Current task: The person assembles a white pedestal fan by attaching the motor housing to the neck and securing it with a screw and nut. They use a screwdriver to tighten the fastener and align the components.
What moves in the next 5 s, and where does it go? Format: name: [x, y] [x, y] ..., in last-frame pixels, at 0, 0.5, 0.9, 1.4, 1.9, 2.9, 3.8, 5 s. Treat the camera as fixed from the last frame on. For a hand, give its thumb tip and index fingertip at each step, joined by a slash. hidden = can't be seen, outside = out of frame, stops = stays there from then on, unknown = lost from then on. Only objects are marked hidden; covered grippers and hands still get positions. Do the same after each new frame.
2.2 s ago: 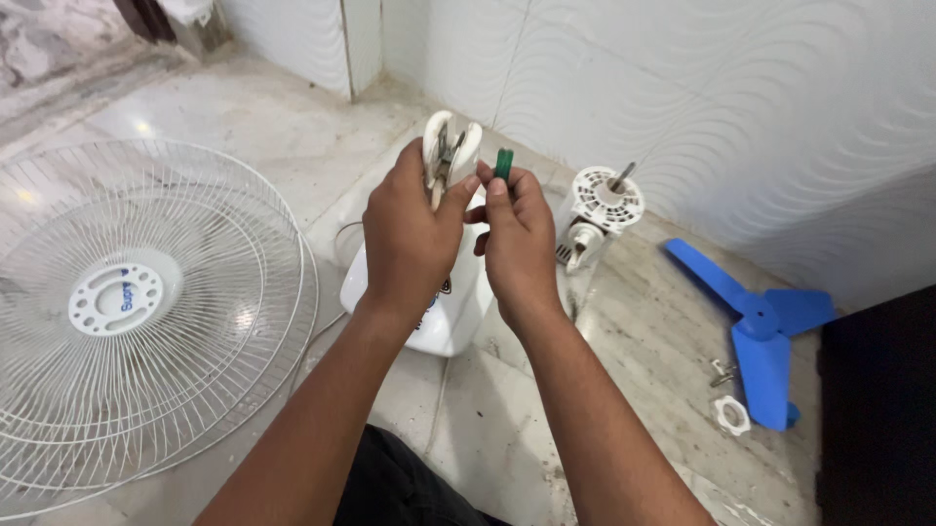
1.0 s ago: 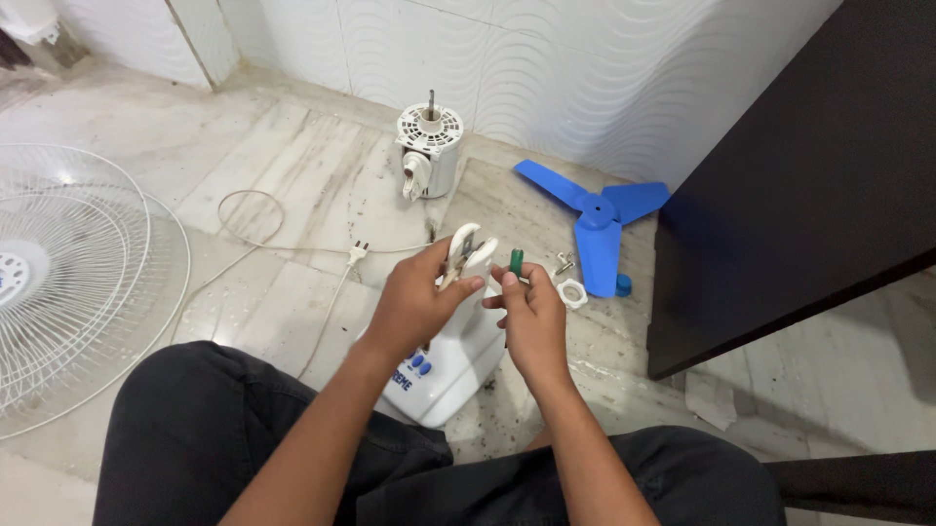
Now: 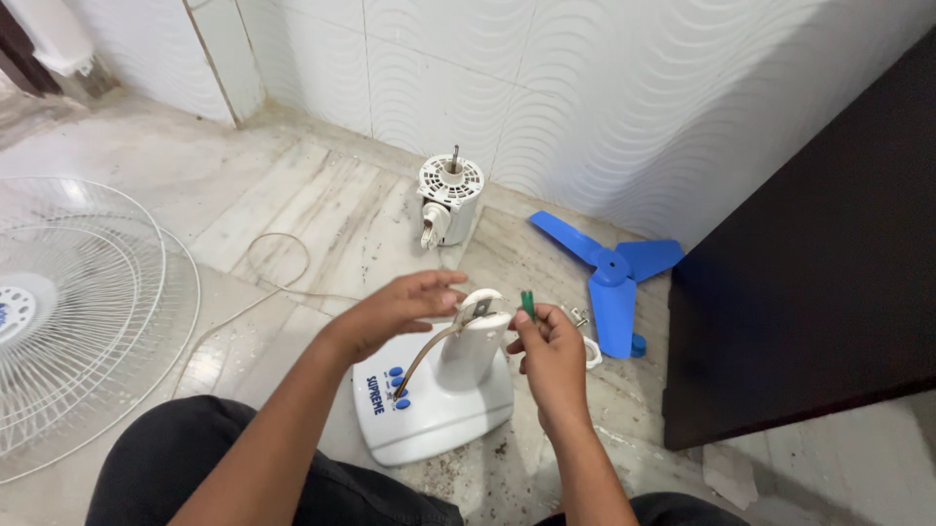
white fan base with neck: [446, 380] [446, 380] [446, 380] [446, 380] [446, 380] [446, 380] [446, 380] [491, 364]
white fan motor housing: [449, 197] [449, 197] [478, 205] [481, 199] [497, 192] [491, 233] [590, 209] [622, 242]
green-handled screwdriver: [528, 307] [537, 228] [520, 243] [514, 238] [551, 226] [571, 263] hidden hidden
left hand: [448, 300]/[461, 283] [431, 225]/[418, 210] [429, 155]/[422, 193] [440, 158]/[457, 184] [440, 140]/[479, 169] [434, 219]/[460, 175] [608, 272]/[539, 169] [527, 326]/[517, 278]
right hand: [519, 313]/[516, 313] [512, 227]/[513, 229] [513, 216]/[500, 228] [509, 221]/[490, 220] [536, 198]/[523, 197] [554, 241]/[561, 204] [619, 246]/[576, 214] [645, 274]/[604, 246]

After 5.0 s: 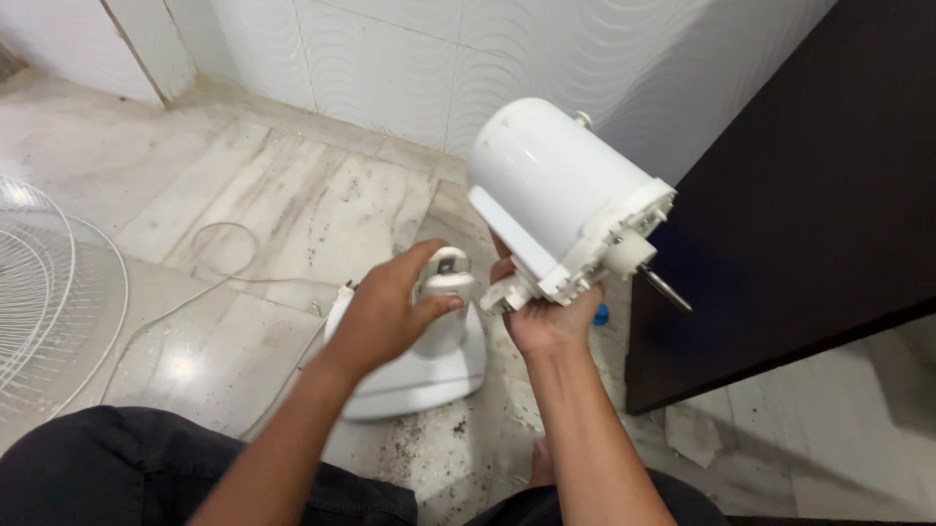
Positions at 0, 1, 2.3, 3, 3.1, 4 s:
white fan base with neck: [431, 348] [418, 339] [409, 353] stops
white fan motor housing: [567, 202] [569, 200] [402, 179] [416, 195] [420, 194] [442, 198]
green-handled screwdriver: hidden hidden [509, 165] [514, 194] [517, 197] [545, 205]
left hand: [461, 303]/[449, 249] [439, 300]/[438, 243] [319, 249]/[412, 222] [330, 236]/[411, 219] [333, 232]/[415, 217] [378, 257]/[384, 205]
right hand: [591, 235]/[546, 206] [587, 233]/[542, 204] [488, 180]/[453, 134] [490, 192]/[457, 158] [495, 195]/[457, 168] [529, 201]/[489, 183]

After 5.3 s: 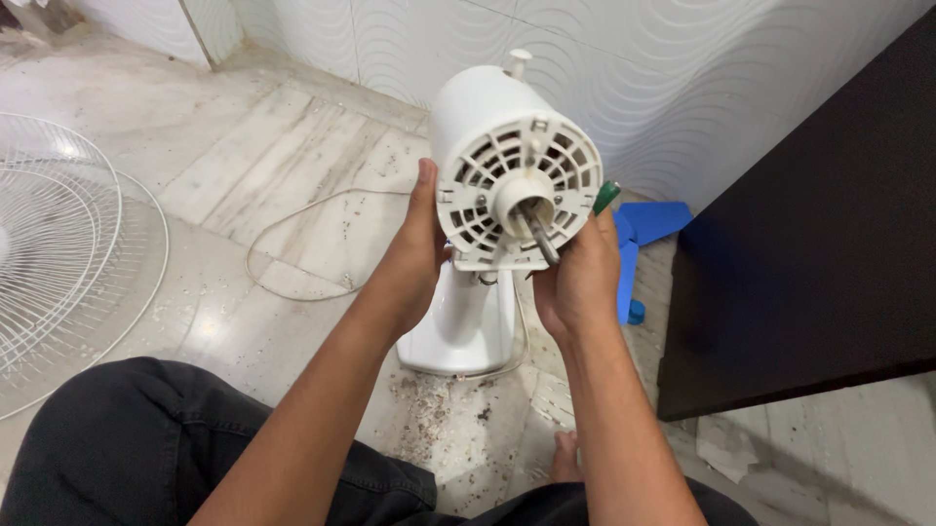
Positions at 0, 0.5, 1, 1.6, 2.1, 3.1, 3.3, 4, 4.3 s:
white fan base with neck: [459, 319] [459, 319] [462, 332] [428, 329] [392, 277] [368, 283] [386, 288] [418, 304] [414, 309]
white fan motor housing: [509, 168] [501, 170] [491, 181] [356, 175] [194, 213] [143, 227] [144, 227] [162, 234] [145, 236]
green-handled screwdriver: [603, 200] [583, 216] [584, 214] [464, 222] [226, 220] [370, 281] [398, 269] [519, 334] [508, 353]
left hand: [427, 166]/[491, 183] [413, 160]/[478, 160] [401, 175]/[475, 169] [324, 181]/[386, 164] [220, 210]/[293, 193] [139, 224]/[207, 184] [146, 226]/[214, 185] [157, 234]/[193, 216] [153, 235]/[191, 211]
right hand: [571, 189]/[554, 169] [564, 189]/[551, 166] [551, 224]/[539, 193] [446, 201]/[431, 184] [247, 212]/[276, 183] [447, 311]/[457, 296] [467, 301]/[480, 274] [529, 362]/[537, 337] [520, 377]/[533, 360]

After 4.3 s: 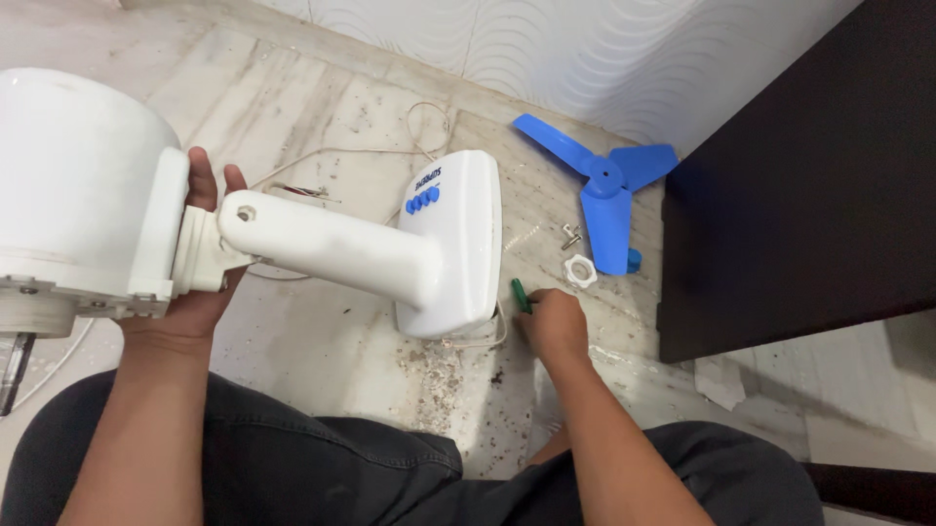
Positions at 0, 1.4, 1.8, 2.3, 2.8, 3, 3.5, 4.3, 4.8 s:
white fan base with neck: [417, 260] [419, 255] [413, 252] [432, 253] [429, 253] [437, 254] [425, 259] [436, 272] [435, 251]
white fan motor housing: [85, 197] [75, 188] [92, 180] [52, 189] [73, 179] [82, 181] [81, 188] [80, 193] [122, 166]
green-handled screwdriver: [521, 298] [504, 312] stops
screw with white knob: [570, 232] [572, 186] [554, 100] [312, 204] hidden hidden hidden [351, 232] [368, 226]
left hand: [94, 196]/[140, 163] [105, 182]/[150, 150] [92, 171]/[161, 125] [89, 168]/[132, 134] [78, 172]/[152, 128] [92, 173]/[165, 136] [119, 172]/[187, 144] [163, 170]/[209, 162] [98, 160]/[215, 114]
right hand: [519, 317]/[529, 300] [575, 190]/[574, 178] [552, 100]/[548, 82] [311, 204]/[287, 192] [227, 258]/[245, 175] [237, 272]/[246, 197] [235, 291]/[241, 205] [242, 295]/[263, 229] [278, 282]/[272, 195]

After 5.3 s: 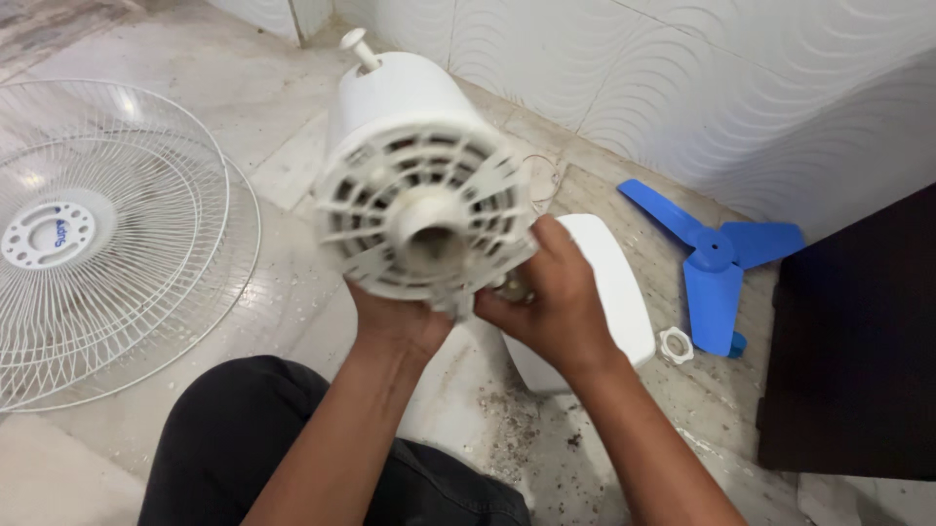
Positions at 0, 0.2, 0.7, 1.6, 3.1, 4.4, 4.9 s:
white fan base with neck: [607, 300] [564, 355] [582, 349] [545, 382] [522, 376] [525, 362] [539, 364]
white fan motor housing: [417, 183] [518, 156] [708, 136] [598, 134] [543, 133] [558, 123] [581, 124]
screw with white knob: hidden hidden hidden hidden [599, 209] [577, 265] [634, 243]
left hand: [334, 197]/[418, 159] [404, 173]/[492, 138] [667, 152]/[571, 95] [590, 193]/[589, 161] [554, 168]/[553, 172] [546, 155]/[538, 160] [575, 189]/[558, 173]
right hand: [478, 296]/[485, 238] [522, 271]/[545, 222] [610, 231]/[649, 199] [587, 232]/[590, 189] [614, 189]/[588, 192] [579, 250]/[572, 221] [603, 218]/[596, 219]

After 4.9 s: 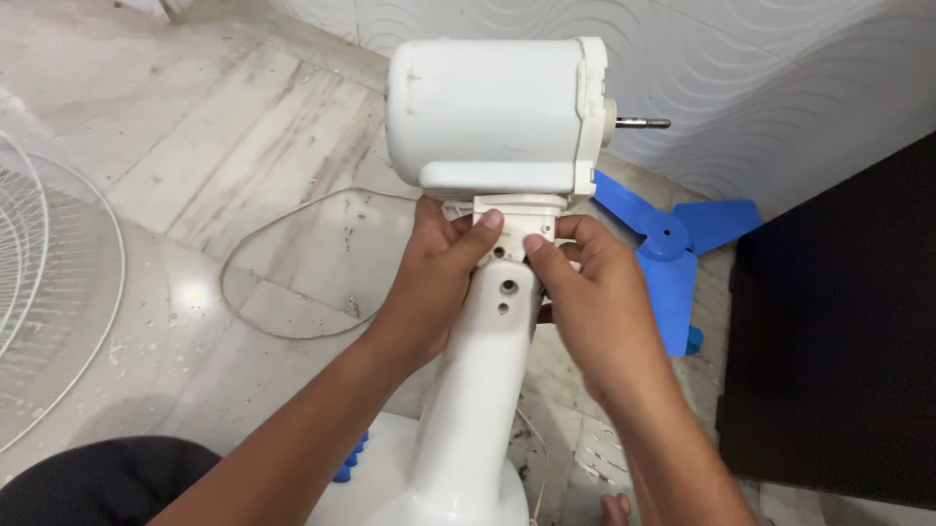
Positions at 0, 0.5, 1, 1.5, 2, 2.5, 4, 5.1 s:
white fan base with neck: [465, 431] [453, 445] [446, 445] [438, 448] [437, 443] [437, 441] [421, 447] [415, 443]
white fan motor housing: [497, 120] [512, 125] [548, 134] [565, 150] [564, 152] [561, 153] [526, 150] [539, 153]
screw with white knob: [572, 267] [568, 268] [572, 287] [573, 284] [574, 284] [568, 279] [551, 285] [548, 286]
left hand: [495, 206]/[477, 180] [511, 233]/[482, 185] [498, 236]/[491, 200] [488, 225]/[504, 221] [495, 247]/[499, 223] [485, 250]/[491, 233] [481, 206]/[506, 235] [488, 208]/[513, 247]
right hand: [532, 239]/[525, 238] [552, 255]/[547, 241] [547, 247]/[534, 267] [555, 251]/[539, 257] [561, 255]/[544, 265] [551, 251]/[527, 243] [527, 259]/[511, 246] [530, 279]/[518, 277]

